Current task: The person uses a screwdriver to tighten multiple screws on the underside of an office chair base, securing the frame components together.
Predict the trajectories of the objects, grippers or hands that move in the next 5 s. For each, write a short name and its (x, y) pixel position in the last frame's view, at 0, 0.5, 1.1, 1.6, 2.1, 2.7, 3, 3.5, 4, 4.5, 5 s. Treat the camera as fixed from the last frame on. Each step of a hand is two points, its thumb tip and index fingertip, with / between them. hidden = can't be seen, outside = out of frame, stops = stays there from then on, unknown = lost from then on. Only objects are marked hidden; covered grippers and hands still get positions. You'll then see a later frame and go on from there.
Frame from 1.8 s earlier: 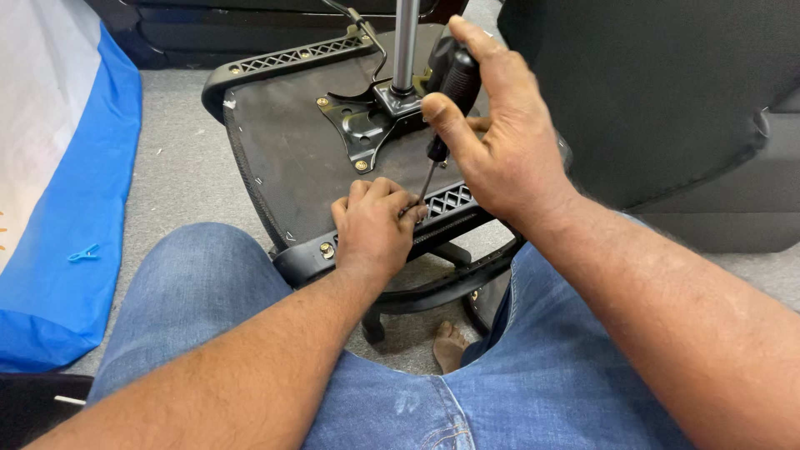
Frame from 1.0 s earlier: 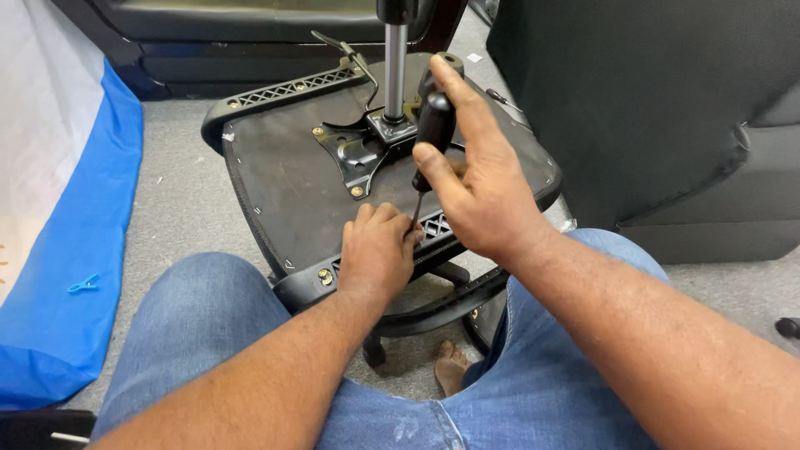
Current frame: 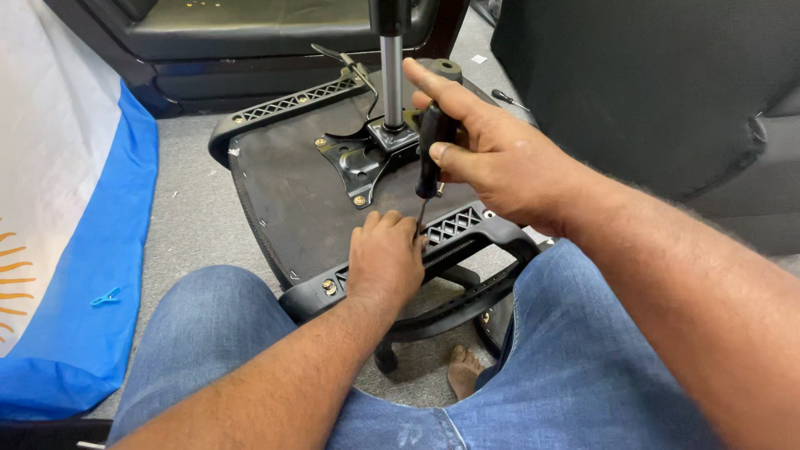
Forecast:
black-handled screwdriver: (429, 172) (435, 172) (422, 178) (429, 175) (438, 178) (519, 180) (485, 216) (427, 181) (472, 235) (490, 251) (489, 265)
black office chair seat with armrests: (378, 175) (378, 175) (378, 175) (378, 175) (378, 175) (401, 175) (388, 181) (368, 186) (377, 191) (372, 166) (364, 190)
brass screw: hidden hidden hidden hidden hidden (435, 198) (435, 198) (426, 194) (415, 190) (431, 220) (428, 221)
left hand: (423, 239)/(416, 231) (425, 243)/(418, 209) (421, 245)/(417, 231) (423, 241)/(419, 227) (421, 245)/(418, 213) (392, 284)/(385, 225) (381, 288)/(347, 228) (390, 269)/(404, 239) (372, 255)/(372, 245) (411, 249)/(415, 265) (406, 247)/(413, 268)
right hand: (407, 145)/(393, 54) (420, 162)/(426, 96) (406, 166)/(381, 73) (403, 153)/(411, 102) (411, 159)/(443, 122) (589, 140)/(564, 154) (419, 159)/(441, 166) (409, 199)/(414, 193) (421, 186)/(420, 188) (444, 209)/(436, 214) (442, 205)/(438, 214)

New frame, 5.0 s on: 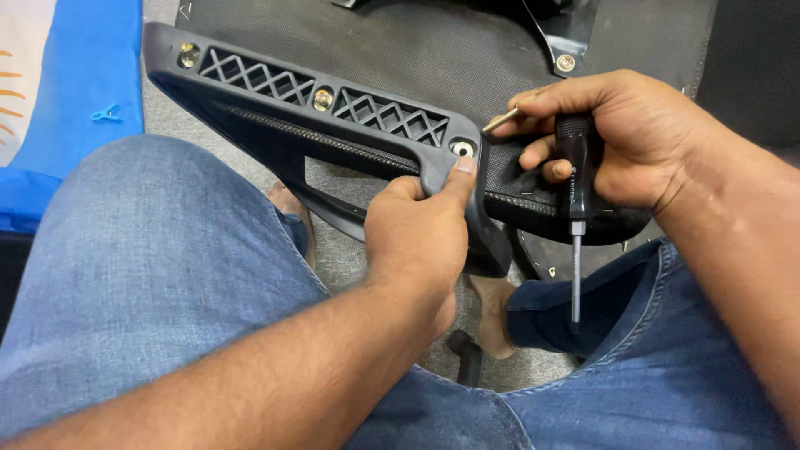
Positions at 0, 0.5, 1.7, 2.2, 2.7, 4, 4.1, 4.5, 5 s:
black-handled screwdriver: (578, 202) (568, 191) (600, 187) (578, 187) (663, 34) outside (640, 3) (667, 8) outside
black office chair seat with armrests: (444, 31) (449, 25) (440, 36) (431, 32) (446, 12) (456, 5) (451, 12) stops
brass screw: (500, 120) (489, 129) (477, 161) (475, 172) (546, 153) stops
left hand: (467, 158)/(468, 189) (470, 158)/(456, 193) (476, 158)/(475, 160) (478, 149)/(466, 161) (486, 142)/(472, 157) (498, 152)/(485, 178) (499, 152)/(486, 177) (503, 151)/(489, 167) (499, 151)/(487, 167)
right hand: (529, 98)/(518, 112) (512, 108)/(501, 120) (495, 152)/(497, 144) (509, 133)/(505, 116) outside outside outside outside outside

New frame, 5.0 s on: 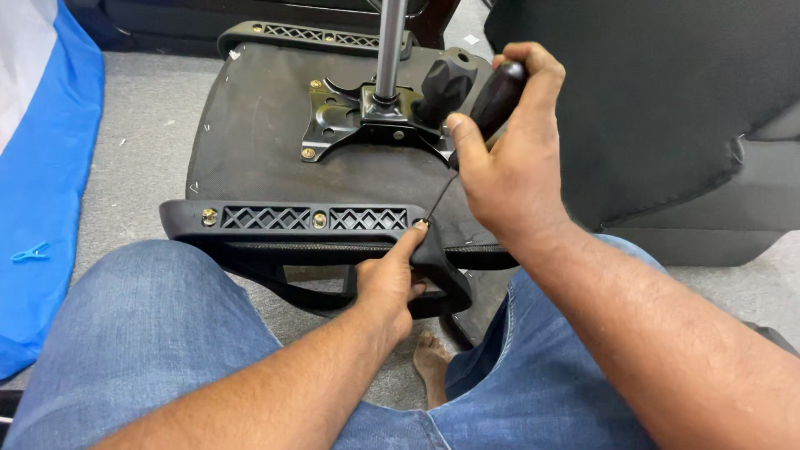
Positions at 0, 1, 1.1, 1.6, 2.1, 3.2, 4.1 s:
black-handled screwdriver: (472, 138) (470, 149) (463, 153) (472, 149) (500, 147) (529, 157) (497, 138)
black office chair seat with armrests: (378, 144) (378, 144) (378, 144) (378, 144) (388, 139) (399, 148) (395, 140)
left hand: (424, 228)/(419, 241) (428, 227)/(427, 242) (427, 227)/(426, 242) (439, 226)/(429, 241) (442, 224)/(442, 241) (378, 232)/(367, 257) (469, 213)/(453, 201)
right hand: (454, 118)/(515, 40) (456, 136)/(463, 51) (460, 148)/(458, 70) (458, 130)/(479, 64) (499, 109)/(546, 50) (503, 129)/(537, 101) (474, 156)/(486, 143)

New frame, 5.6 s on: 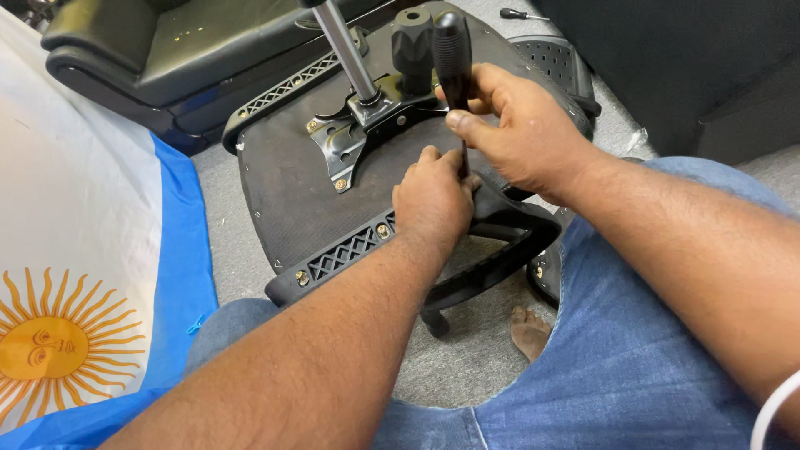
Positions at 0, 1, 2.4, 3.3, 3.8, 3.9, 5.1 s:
black-handled screwdriver: (458, 98) (449, 109) (463, 108) (477, 85) (399, 134) (392, 139) (390, 183)
black office chair seat with armrests: (388, 140) (388, 140) (388, 140) (388, 140) (386, 142) (384, 139) (362, 158)
left hand: (477, 181)/(464, 164) (484, 182)/(470, 166) (487, 173)/(460, 176) (400, 205)/(372, 179) (315, 244)/(284, 253) (315, 245)/(294, 258) (395, 240)/(330, 260)
right hand: (445, 121)/(444, 95) (452, 135)/(444, 100) (453, 142)/(459, 115) (464, 109)/(465, 85) (384, 141)/(384, 111) (380, 150)/(377, 118) (380, 201)/(379, 173)

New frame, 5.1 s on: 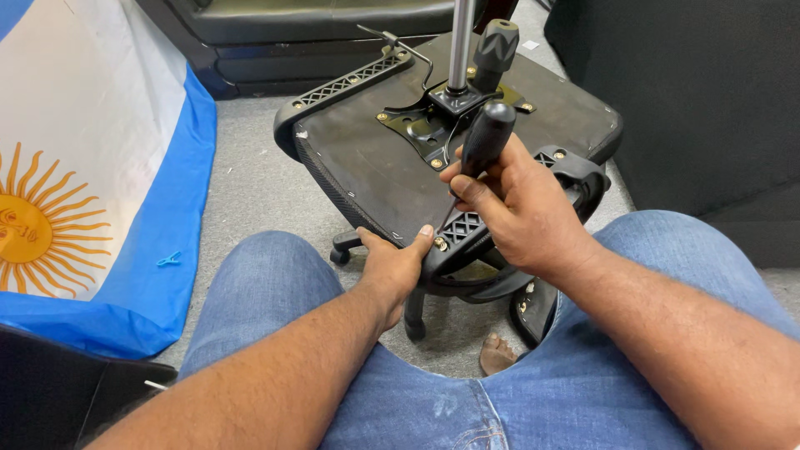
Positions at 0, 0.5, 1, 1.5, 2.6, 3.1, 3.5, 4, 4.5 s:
black-handled screwdriver: (470, 170) (465, 173) (464, 172) (468, 175) (480, 180) (472, 189) (477, 188) (478, 185) (483, 170)
left hand: (430, 231)/(354, 235) (430, 230)/(355, 233) (434, 232)/(354, 235) (437, 243)/(350, 237) (438, 255)/(352, 237) stops
right hand: (458, 182)/(461, 159) (452, 187)/(454, 161) (452, 189)/(454, 162) (456, 190)/(458, 164) (453, 192)/(470, 179) (456, 214)/(444, 182) (464, 206)/(459, 181) (463, 204)/(462, 185) (451, 181)/(485, 156)

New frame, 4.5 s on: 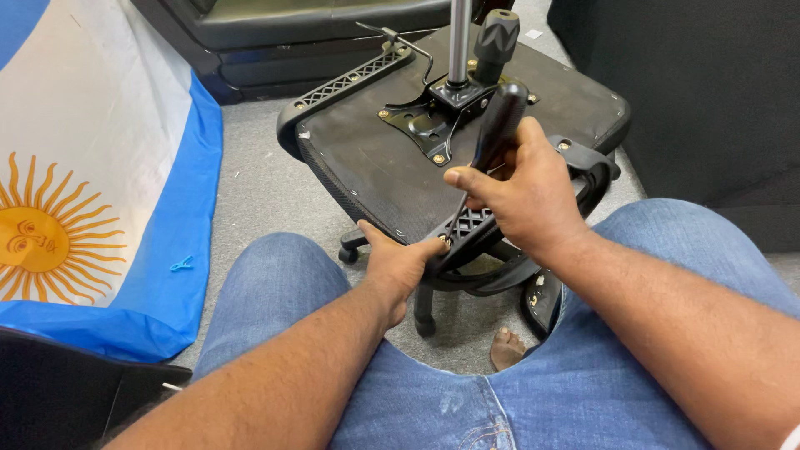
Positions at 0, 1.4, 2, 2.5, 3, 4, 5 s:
black-handled screwdriver: (482, 162) (465, 169) (457, 182) (452, 165) (449, 177) (447, 174) (466, 164)
left hand: (442, 250)/(356, 231) (448, 252)/(359, 228) (448, 254)/(434, 240) (446, 237)/(440, 228) (453, 234)/(432, 226) (449, 222)/(445, 210) (464, 255)/(481, 295)
right hand: (450, 175)/(485, 148) (444, 195)/(451, 167) (419, 197)/(447, 170) (441, 190)/(439, 166) (432, 199)/(439, 173) (431, 201)/(441, 168) (443, 181)/(456, 163)

